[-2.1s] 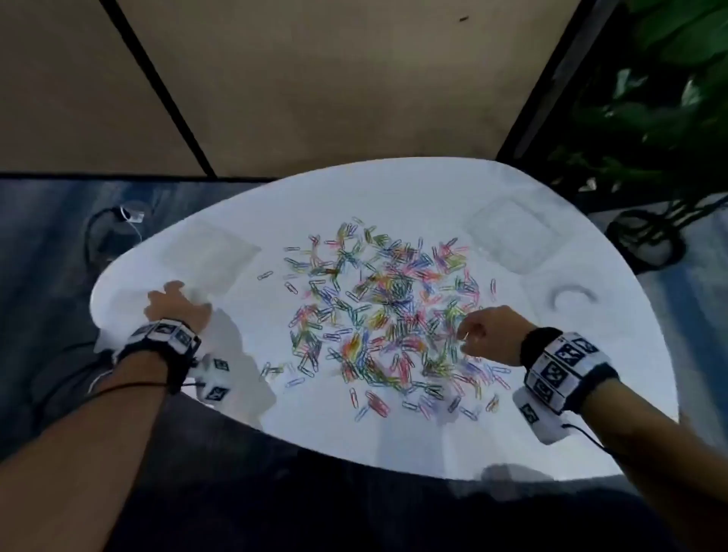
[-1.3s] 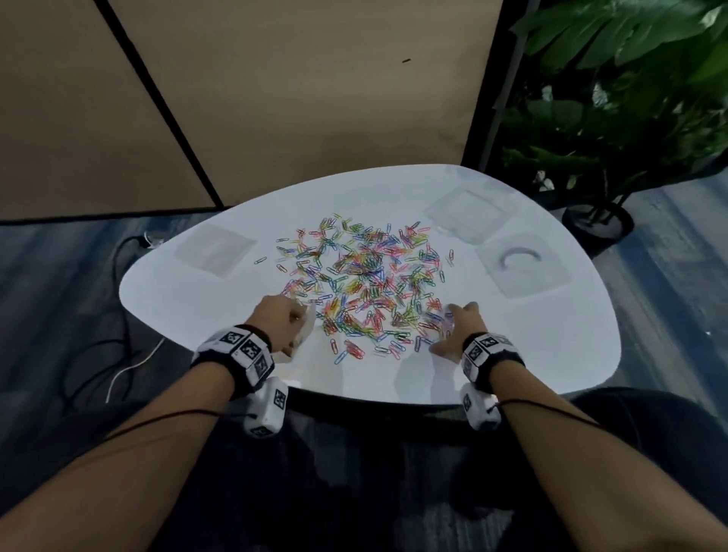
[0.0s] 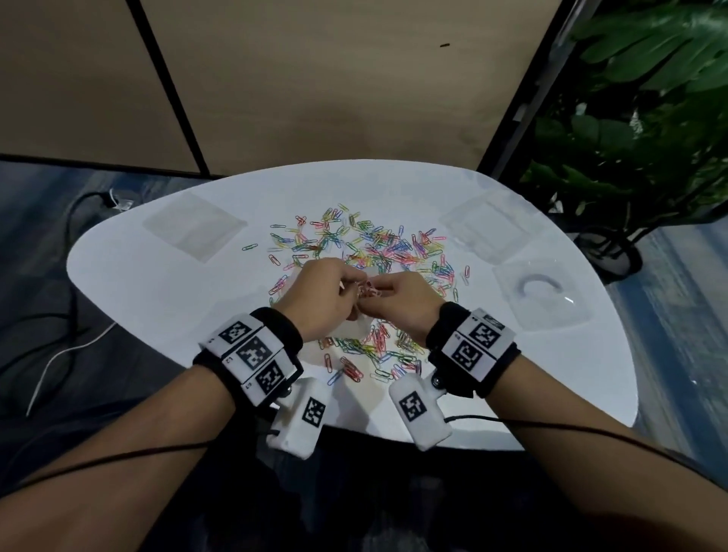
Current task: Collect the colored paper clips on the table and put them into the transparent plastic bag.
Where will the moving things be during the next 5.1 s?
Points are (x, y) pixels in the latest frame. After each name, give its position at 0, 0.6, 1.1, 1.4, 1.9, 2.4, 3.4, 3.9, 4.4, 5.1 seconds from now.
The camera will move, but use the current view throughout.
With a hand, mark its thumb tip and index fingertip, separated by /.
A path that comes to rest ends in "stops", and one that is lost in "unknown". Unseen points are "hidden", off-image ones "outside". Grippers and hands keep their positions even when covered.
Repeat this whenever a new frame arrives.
transparent plastic bag: (353, 324) (347, 301) (336, 306) (334, 309) (345, 309) (357, 319) (321, 302) (251, 321) (277, 321) (297, 324)
left hand: (353, 281)/(364, 273) (339, 273)/(351, 262) (324, 278)/(332, 281) (329, 279)/(334, 283) (343, 284)/(348, 279) (356, 274)/(366, 276) (300, 266)/(315, 257) (233, 285)/(249, 276) (266, 290)/(278, 279) (283, 278)/(299, 270)
right hand: (354, 307)/(353, 304) (391, 285)/(375, 281) (414, 388)/(426, 327) (411, 348)/(404, 335) (416, 296)/(418, 305) (372, 288)/(363, 286) (413, 353)/(422, 324) (351, 383)/(366, 332) (363, 334)/(364, 340) (308, 296)/(303, 288)

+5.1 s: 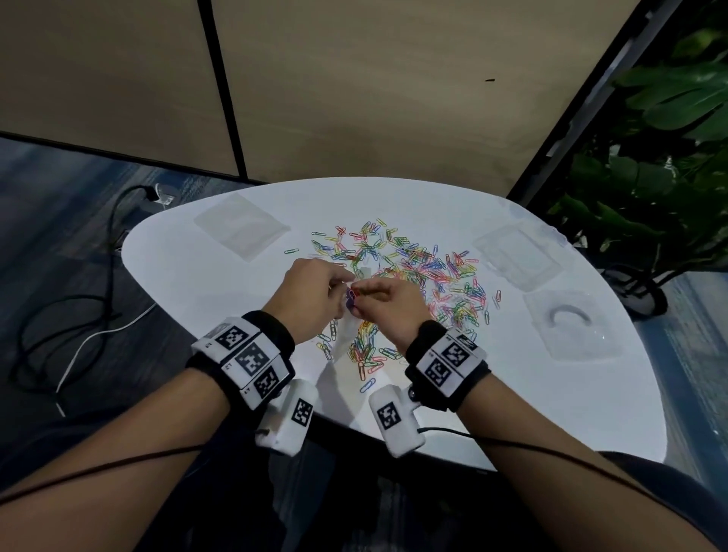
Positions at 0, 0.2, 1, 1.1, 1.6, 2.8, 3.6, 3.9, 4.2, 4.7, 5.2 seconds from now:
transparent plastic bag: (346, 328) (338, 329) (262, 275) (271, 281) (302, 305) (304, 298) (310, 304) (314, 306) (321, 309) (341, 329) (338, 330)
left hand: (338, 282)/(352, 277) (340, 279)/(355, 275) (246, 244)/(260, 235) (250, 249)/(266, 239) (293, 275)/(303, 265) (282, 272)/(302, 275) (299, 282)/(304, 283) (305, 282)/(314, 293) (312, 285)/(320, 283) (337, 292)/(357, 297) (338, 293)/(355, 299)
right hand: (357, 302)/(353, 294) (358, 293)/(352, 287) (318, 372)/(285, 346) (341, 360)/(313, 334) (375, 322)/(364, 328) (346, 279)/(327, 274) (386, 363)/(364, 339) (389, 329)/(383, 333) (390, 275)/(389, 270) (348, 312)/(339, 300) (360, 303)/(347, 302)

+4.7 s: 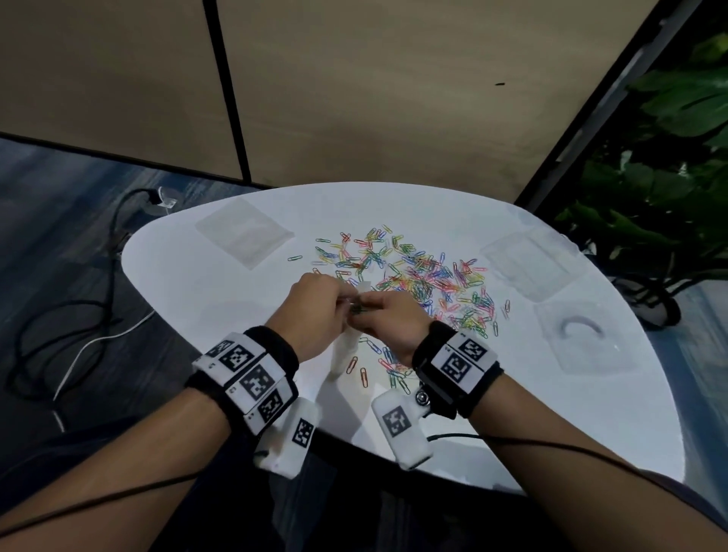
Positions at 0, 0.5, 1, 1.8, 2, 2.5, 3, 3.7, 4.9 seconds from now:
transparent plastic bag: (345, 344) (342, 345) (331, 321) (337, 329) (342, 329) (367, 344) (375, 351) (380, 336) (371, 345)
left hand: (341, 305)/(362, 310) (341, 306)/(360, 312) (313, 291)/(334, 298) (328, 301)/(341, 311) (337, 302)/(347, 312) (362, 304)/(375, 297) (378, 310)/(394, 315) (371, 304)/(385, 314) (371, 303)/(385, 304)
right hand: (352, 325)/(342, 313) (365, 316)/(351, 315) (387, 318)/(366, 318) (402, 352)/(398, 354) (415, 324)/(412, 319) (376, 328)/(376, 311) (392, 322)/(378, 327) (461, 397)/(471, 346) (388, 313)/(387, 305)

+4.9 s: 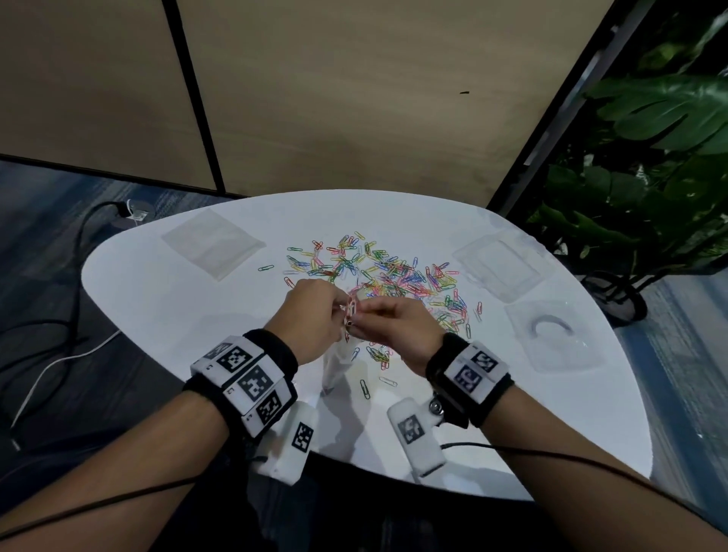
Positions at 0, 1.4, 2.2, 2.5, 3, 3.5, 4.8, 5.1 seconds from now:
transparent plastic bag: (339, 353) (329, 337) (338, 352) (332, 353) (303, 319) (300, 331) (321, 353) (321, 353)
left hand: (338, 310)/(352, 311) (317, 305)/(332, 301) (335, 310)/(349, 303) (330, 310)/(349, 316) (286, 290)/(300, 280) (288, 303)/(304, 313) (323, 310)/(342, 315) (322, 312)/(343, 315)
right hand: (354, 320)/(353, 312) (394, 332)/(392, 331) (352, 329)/(344, 321) (349, 325)/(337, 321) (357, 376)/(334, 357) (375, 359)/(348, 327) (339, 331)/(325, 328) (341, 327)/(327, 323)

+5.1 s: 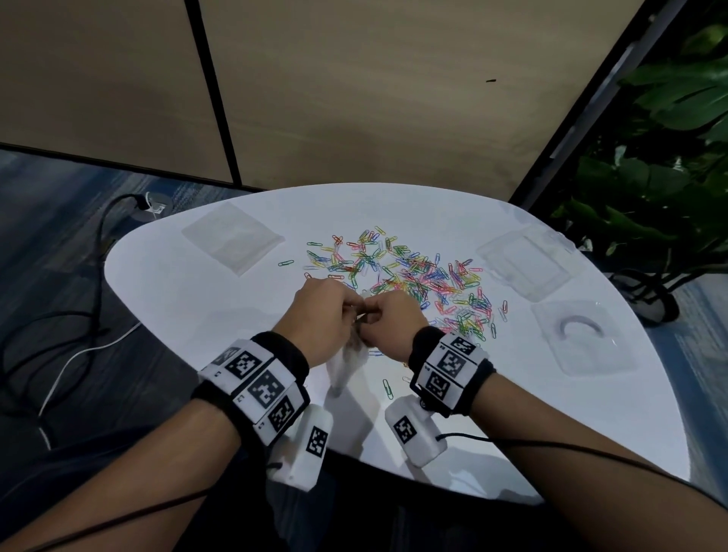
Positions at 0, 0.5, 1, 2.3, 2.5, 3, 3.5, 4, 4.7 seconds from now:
transparent plastic bag: (347, 353) (343, 332) (340, 332) (345, 353) (347, 340) (347, 333) (350, 332) (348, 347) (347, 333)
left hand: (348, 311)/(370, 314) (328, 301)/(339, 311) (327, 299)/(338, 303) (351, 310)/(364, 315) (342, 304)/(360, 308) (338, 302)/(355, 310) (344, 302)/(357, 296) (348, 304)/(363, 309) (336, 302)/(352, 294)
right hand: (366, 326)/(352, 321) (401, 309)/(388, 304) (408, 364)/(392, 330) (367, 318)/(358, 335) (376, 297)/(364, 307) (439, 368)/(414, 333) (435, 324)/(435, 331) (376, 292)/(372, 296) (402, 301)/(380, 301)

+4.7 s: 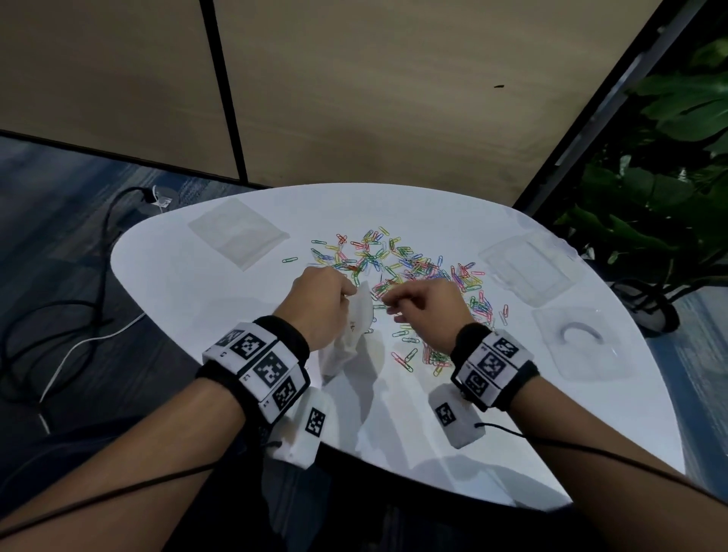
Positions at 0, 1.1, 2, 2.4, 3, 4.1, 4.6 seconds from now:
transparent plastic bag: (349, 330) (350, 332) (350, 352) (353, 336) (348, 331) (358, 348) (358, 327)
left hand: (339, 299)/(355, 292) (343, 302)/(358, 295) (362, 319)/(370, 301) (351, 302)/(365, 295) (342, 298)/(358, 289) (360, 303)/(372, 304) (346, 295)/(355, 306)
right hand: (404, 301)/(382, 300) (450, 332)/(444, 329) (375, 333)/(366, 327) (432, 337)/(435, 316) (417, 326)/(416, 301) (367, 328)/(361, 311) (452, 357)/(476, 316)

